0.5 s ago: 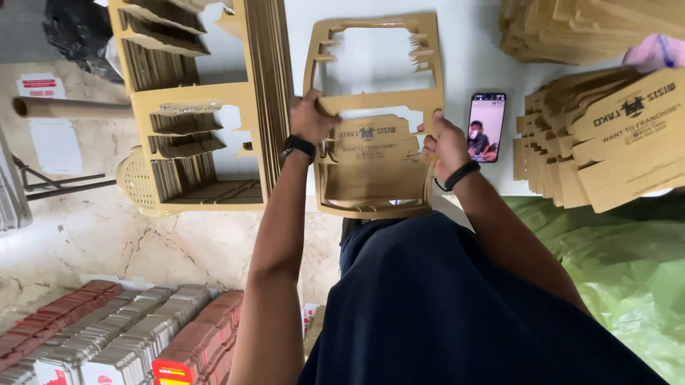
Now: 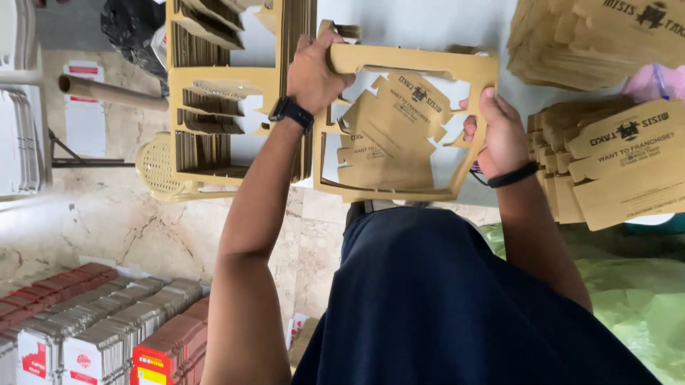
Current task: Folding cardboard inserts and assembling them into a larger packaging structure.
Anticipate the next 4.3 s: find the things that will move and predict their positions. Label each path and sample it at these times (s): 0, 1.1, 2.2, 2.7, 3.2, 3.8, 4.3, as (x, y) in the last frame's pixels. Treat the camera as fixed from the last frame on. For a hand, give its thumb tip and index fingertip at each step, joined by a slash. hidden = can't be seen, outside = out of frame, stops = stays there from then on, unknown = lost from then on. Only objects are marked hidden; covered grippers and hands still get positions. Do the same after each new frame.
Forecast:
brown die-cut cardboard frame bundle: (412, 61) (351, 116) (116, 51) (180, 50) (240, 73) (224, 76) (224, 76)
left hand: (351, 83)/(340, 50) (279, 136)/(253, 105) (68, 78)/(31, 40) (146, 73)/(118, 36) (204, 93)/(205, 70) (193, 86)/(170, 33) (121, 96)/(92, 66)
right hand: (487, 88)/(469, 94) (434, 133)/(452, 98) (198, 72)/(181, 25) (229, 72)/(230, 37) (272, 93)/(281, 68) (257, 83)/(274, 52) (363, 207)/(376, 202)

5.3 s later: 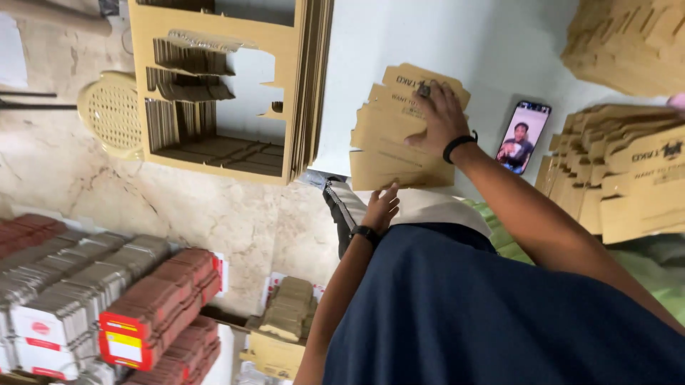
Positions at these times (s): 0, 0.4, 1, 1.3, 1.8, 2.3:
small bunch of printed brown box blanks: (405, 130) (404, 130) (391, 141) (389, 142) (372, 158) (405, 151)
left hand: (397, 183)/(384, 188) (391, 178)/(386, 182) (360, 180)/(355, 183) (359, 180)/(355, 183) (362, 175)/(353, 176) (376, 169)/(365, 163)
right hand: (407, 142)/(415, 92) (416, 133)/(420, 83) (425, 128)/(453, 87) (423, 129)/(446, 82) (395, 154)/(396, 107) (433, 125)/(441, 121)

